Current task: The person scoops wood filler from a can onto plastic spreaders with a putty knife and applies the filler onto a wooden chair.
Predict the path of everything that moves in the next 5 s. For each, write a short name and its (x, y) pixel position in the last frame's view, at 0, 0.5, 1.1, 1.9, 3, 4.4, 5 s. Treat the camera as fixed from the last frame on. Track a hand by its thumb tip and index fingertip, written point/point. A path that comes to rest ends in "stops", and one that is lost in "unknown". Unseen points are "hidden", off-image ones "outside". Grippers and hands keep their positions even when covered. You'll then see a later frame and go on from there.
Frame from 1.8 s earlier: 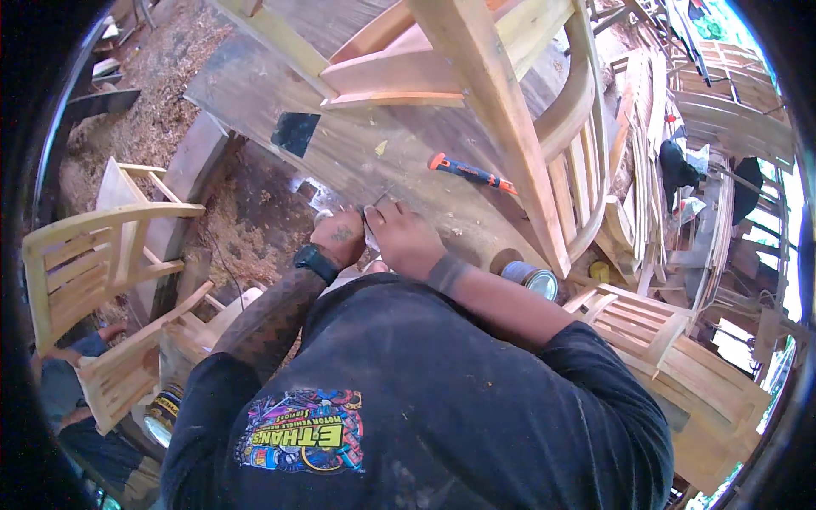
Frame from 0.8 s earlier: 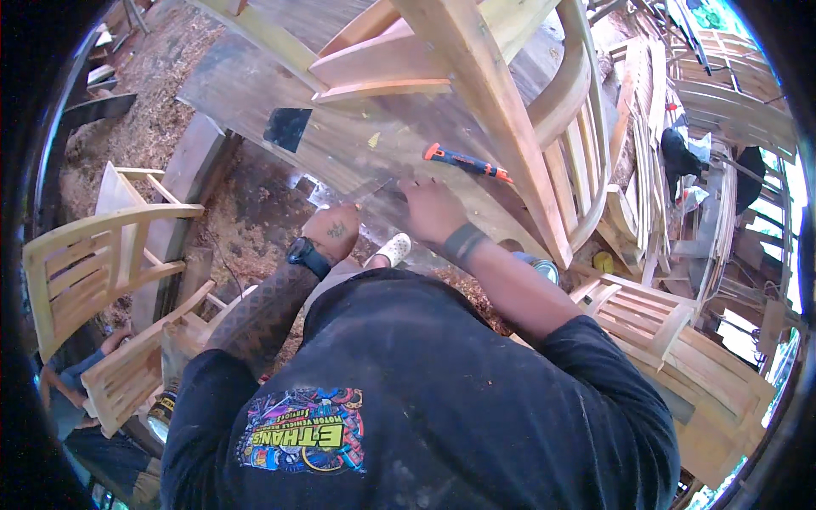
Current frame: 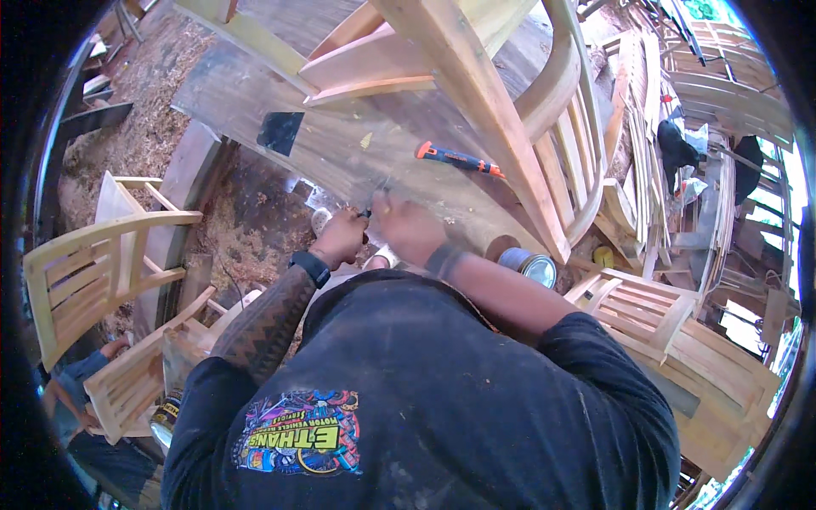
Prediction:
putty knife with black and orange handle: (366, 213) (366, 212) (370, 219) (358, 206) (354, 173) (343, 184) (331, 181)
dark plastic spreader: hidden hidden (387, 190) (387, 183) hidden (397, 166) (399, 184)
left hand: (364, 226)/(363, 225) (369, 216)/(368, 229) (374, 231)/(366, 219) (357, 212)/(356, 204) (350, 202)/(343, 178) (355, 190)/(342, 184) (328, 188)/(320, 173)
right hand: (392, 220)/(387, 200) (403, 205)/(400, 192) (406, 188)/(404, 169) (393, 189)/(392, 171) (387, 186)/(386, 164) (400, 197)/(393, 155) (422, 206)/(399, 172)

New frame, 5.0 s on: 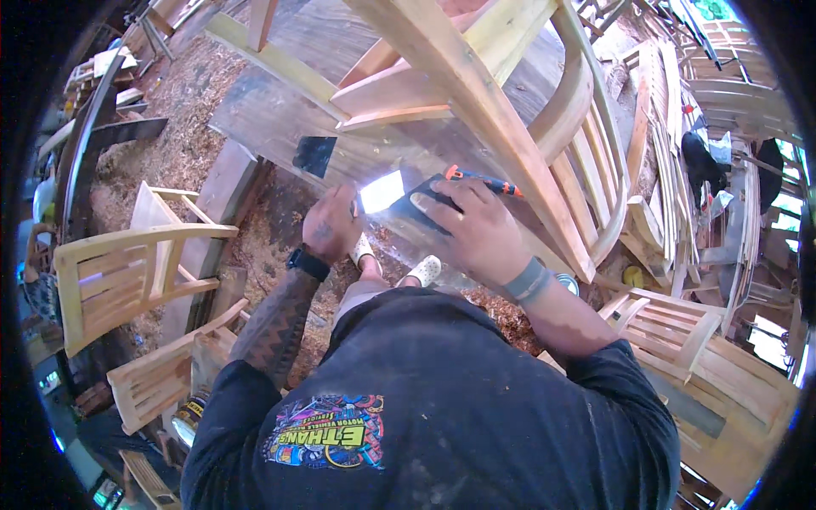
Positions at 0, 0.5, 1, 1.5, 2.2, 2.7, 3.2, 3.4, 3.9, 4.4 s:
putty knife with black and orange handle: (363, 201) (360, 211) (366, 214) (382, 220) (380, 219) (314, 207) (260, 247) (247, 263) (233, 242) (231, 252)
dark plastic spreader: (425, 204) (433, 208) (440, 212) (447, 258) (437, 228) (348, 228) (263, 233) (240, 240) (222, 239) (205, 237)
left hand: (361, 208)/(353, 193) (351, 216)/(349, 198) (356, 220)/(352, 204) (380, 225)/(377, 209) (366, 232)/(361, 222) (305, 227)/(302, 218) (250, 259)/(251, 258) (246, 279)/(247, 274) (231, 262)/(232, 256) (236, 268)/(235, 268)
right hand: (446, 225)/(424, 193) (443, 219)/(432, 190) (451, 217)/(442, 197) (459, 247)/(442, 229) (442, 231)/(432, 208) (381, 217)/(356, 197) (272, 222)/(258, 214) (247, 230)/(241, 220) (235, 228)/(224, 218) (229, 230)/(219, 222)

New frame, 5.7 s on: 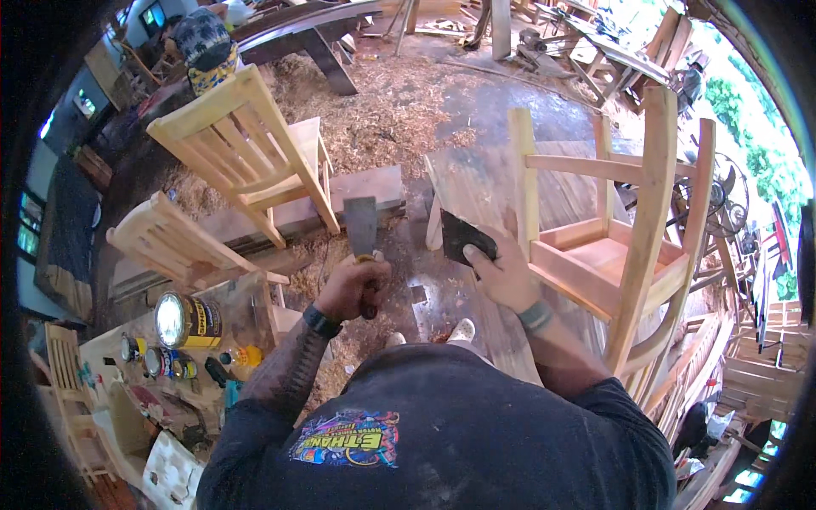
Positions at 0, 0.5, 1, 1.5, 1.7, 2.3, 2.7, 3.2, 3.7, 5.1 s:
putty knife with black and orange handle: (363, 249) (388, 271) (373, 262) (381, 278) (388, 286) (356, 340) (331, 329) (348, 330) (403, 279) (504, 292)
dark plastic spreader: (465, 240) (486, 214) (439, 253) (520, 311) (517, 309) (523, 314) stops
left hand: (385, 265)/(377, 276) (404, 283)/(403, 290) (395, 264)/(405, 276) (400, 281)/(403, 290) (404, 294)/(401, 297) (356, 352)/(342, 348) (337, 342)/(326, 348) (354, 341)/(343, 340) (407, 291)/(396, 285) (493, 294)/(492, 290)
right hand: (470, 249)/(465, 228) (486, 219)/(477, 188) (461, 273)/(439, 258) (521, 326)/(522, 303) (514, 326)/(519, 306) (636, 254)/(661, 235) (631, 249)/(652, 232) (633, 253)/(655, 238) (633, 259)/(653, 246) (567, 319)/(591, 316)

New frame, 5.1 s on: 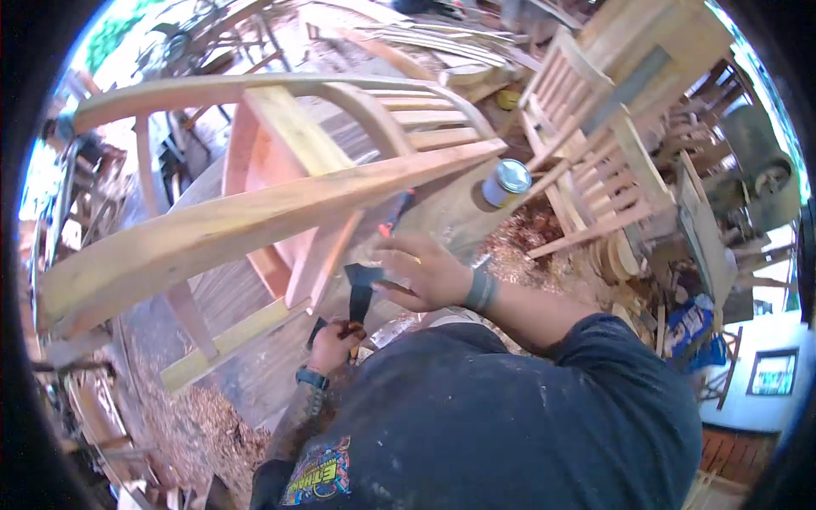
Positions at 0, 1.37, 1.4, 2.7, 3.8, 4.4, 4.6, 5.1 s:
putty knife with black and orange handle: (356, 319) (555, 191) (552, 190) (527, 182) (555, 189) (567, 185) (554, 179) (492, 215)
round metal can lid: (514, 176) (554, 158) (550, 160) (490, 216) (515, 187) (515, 176) stops
left hand: (364, 333)/(358, 330) (529, 189)/(517, 154) (525, 194)/(514, 159) (479, 243)/(465, 208) (509, 209)/(501, 177) (524, 191)/(510, 170) (505, 205)/(492, 182) (319, 348)/(316, 385)
right hand: (383, 284)/(372, 257) (563, 199)/(561, 192) (560, 199)/(558, 190) (542, 183)/(541, 183) (567, 187)/(553, 193) (579, 188)/(557, 194) (567, 183)/(549, 190) (505, 215)/(498, 221)

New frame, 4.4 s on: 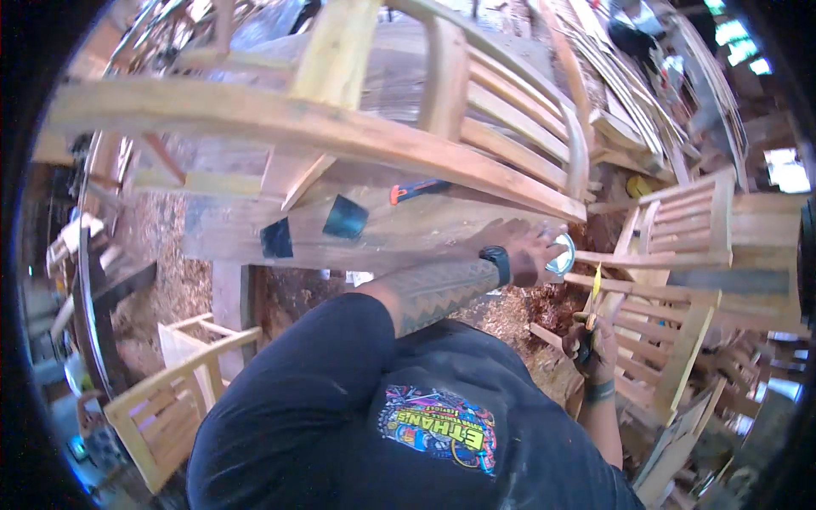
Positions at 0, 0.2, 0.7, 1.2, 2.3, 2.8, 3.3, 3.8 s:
putty knife with black and orange handle: (592, 315) (578, 299) (445, 282) (277, 272) (124, 295) (168, 272) (156, 271) (163, 288)
dark plastic spreader: (277, 238) (277, 238) (278, 240) (274, 268) (135, 294) (135, 276) (142, 266) (142, 269)
left hand: (555, 276)/(564, 244) (523, 271)/(534, 239) (274, 238)/(251, 262) (274, 262)/(265, 263) (161, 279)/(172, 256) (154, 263)/(164, 243) (162, 251)/(171, 232) (165, 250)/(176, 228)
right hand: (598, 330)/(575, 312) (590, 315)/(571, 300) (488, 282)/(483, 280) (350, 271)/(354, 262) (222, 265)/(187, 258) (269, 246)/(243, 235) (234, 269)/(228, 235) (246, 267)/(234, 248)

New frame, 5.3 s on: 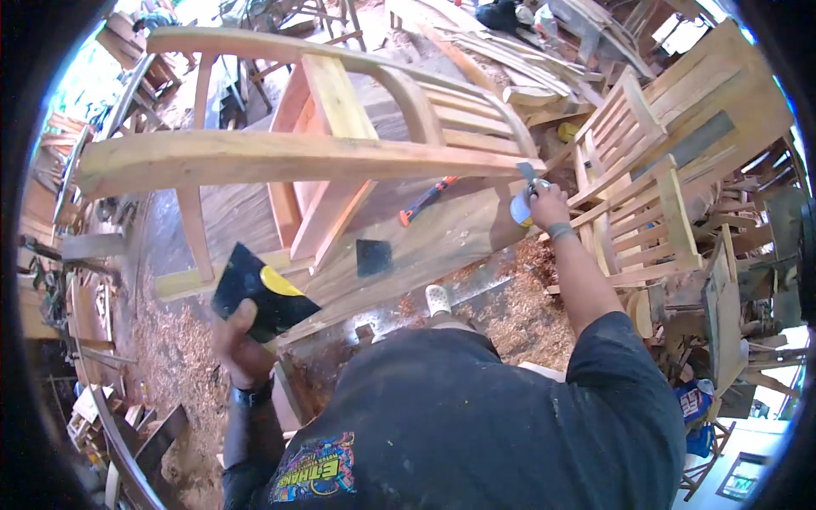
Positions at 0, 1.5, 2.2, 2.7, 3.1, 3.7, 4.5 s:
dark plastic spreader: (374, 258) (372, 296) (278, 299) (242, 298) (216, 303) (109, 289) (112, 231)
dark plastic spreader: (261, 296) (97, 112) (117, 121) (84, 212) (89, 250) (89, 270) (82, 303)
left hand: (235, 299)/(243, 273) (81, 109)/(90, 76) (104, 111)/(120, 86) (70, 220)/(84, 185) (76, 255)/(80, 233) (81, 269)/(89, 256) (82, 307)/(81, 299)
right hand: (534, 193)/(538, 177) (378, 284)/(362, 272) (302, 300)/(280, 297) (256, 302)/(253, 291) (227, 311)/(229, 301) (118, 302)/(112, 287) (113, 223)/(112, 199)

